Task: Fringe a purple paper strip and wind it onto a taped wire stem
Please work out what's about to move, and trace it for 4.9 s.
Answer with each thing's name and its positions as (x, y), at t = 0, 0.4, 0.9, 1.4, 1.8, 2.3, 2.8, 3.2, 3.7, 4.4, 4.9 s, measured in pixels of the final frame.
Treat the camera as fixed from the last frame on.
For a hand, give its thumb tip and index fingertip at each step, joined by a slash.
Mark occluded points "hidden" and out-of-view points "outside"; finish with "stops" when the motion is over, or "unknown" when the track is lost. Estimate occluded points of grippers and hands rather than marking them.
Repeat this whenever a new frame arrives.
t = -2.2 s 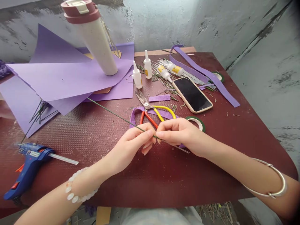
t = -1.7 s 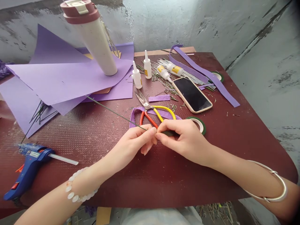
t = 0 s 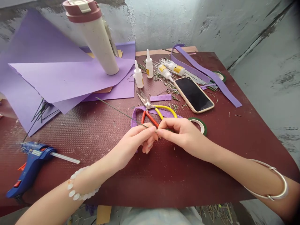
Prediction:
green wire stem: (140, 122) (136, 125) (134, 125) (136, 125) (149, 123) (146, 125) (147, 110) (146, 115) (141, 123) (138, 113) (138, 122)
left hand: (157, 128)/(153, 143) (157, 127)/(153, 146) (155, 131)/(152, 147) (153, 134)/(147, 143) (157, 127)/(149, 141) (153, 131)/(151, 143) (157, 126)/(145, 143) (158, 127)/(145, 143) (155, 126)/(145, 143) (154, 122)/(155, 137) (155, 125)/(154, 140)
right hand: (156, 132)/(160, 138) (155, 135)/(159, 140) (156, 136)/(161, 142) (157, 138)/(168, 142) (155, 137)/(163, 139) (154, 140)/(160, 146) (157, 136)/(162, 142) (158, 138)/(163, 146) (153, 135)/(158, 142) (158, 128)/(162, 135) (156, 130)/(160, 140)

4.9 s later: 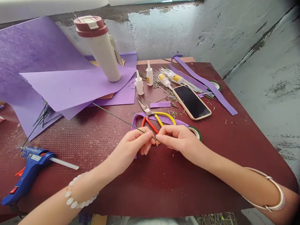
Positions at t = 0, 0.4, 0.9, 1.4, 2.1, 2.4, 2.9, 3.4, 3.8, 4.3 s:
green wire stem: (138, 129) (137, 129) (141, 128) (139, 129) (133, 128) (137, 125) (130, 128) (122, 126) (126, 128) (122, 126)
left hand: (155, 131)/(153, 146) (154, 133)/(151, 145) (157, 133)/(153, 147) (154, 134)/(150, 147) (157, 135)/(153, 144) (159, 134)/(153, 149) (156, 134)/(150, 150) (155, 137)/(150, 148) (157, 137)/(155, 147) (157, 140)/(154, 150)
right hand: (155, 136)/(159, 146) (156, 138)/(162, 147) (152, 139)/(159, 147) (156, 140)/(160, 147) (158, 138)/(164, 144) (157, 141)/(161, 145) (154, 140)/(161, 143) (158, 141)/(171, 145) (159, 142)/(165, 148) (157, 143)/(163, 154)

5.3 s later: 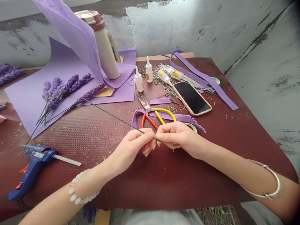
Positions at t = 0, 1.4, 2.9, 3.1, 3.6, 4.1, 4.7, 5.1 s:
green wire stem: (126, 123) (142, 112) (132, 110) (135, 113) (127, 112) (127, 109) (135, 110) (129, 112)
right hand: (155, 137)/(162, 143) (157, 126)/(165, 128) (158, 133)/(166, 131) (159, 134)/(164, 131) (159, 138)/(167, 135) (162, 130)/(168, 131) (161, 133)/(165, 134) (165, 135)/(171, 134)

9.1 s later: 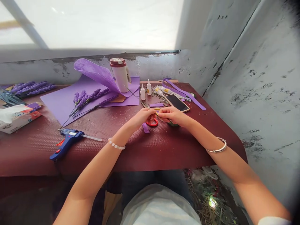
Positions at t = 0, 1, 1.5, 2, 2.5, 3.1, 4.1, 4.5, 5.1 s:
green wire stem: (142, 103) (140, 103) (141, 103) (139, 102) (139, 104) (136, 104) (135, 104) (136, 105) (140, 99)
left hand: (157, 113)/(154, 119) (162, 112)/(153, 121) (159, 116)/(155, 121) (160, 113)/(157, 120) (158, 113)/(156, 120) (158, 114)/(155, 120) (157, 117)/(149, 120) (158, 117)/(148, 121) (159, 113)/(152, 120)

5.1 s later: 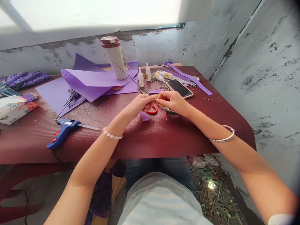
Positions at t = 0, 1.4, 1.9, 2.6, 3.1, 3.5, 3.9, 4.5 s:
green wire stem: (135, 82) (135, 79) (137, 84) (136, 85) (129, 97) (130, 101) (128, 99) (120, 97)
left hand: (158, 97)/(150, 105) (159, 95)/(152, 106) (156, 101)/(150, 106) (157, 99)/(153, 105) (158, 95)/(162, 95) (157, 95)/(162, 94) (154, 93)/(159, 93) (146, 89)/(152, 91)
right hand: (156, 102)/(159, 104) (154, 102)/(162, 104) (155, 102)/(162, 107) (156, 101)/(161, 106) (160, 94)/(168, 99) (162, 96)/(164, 100) (161, 95)/(162, 100) (150, 106)/(151, 100)

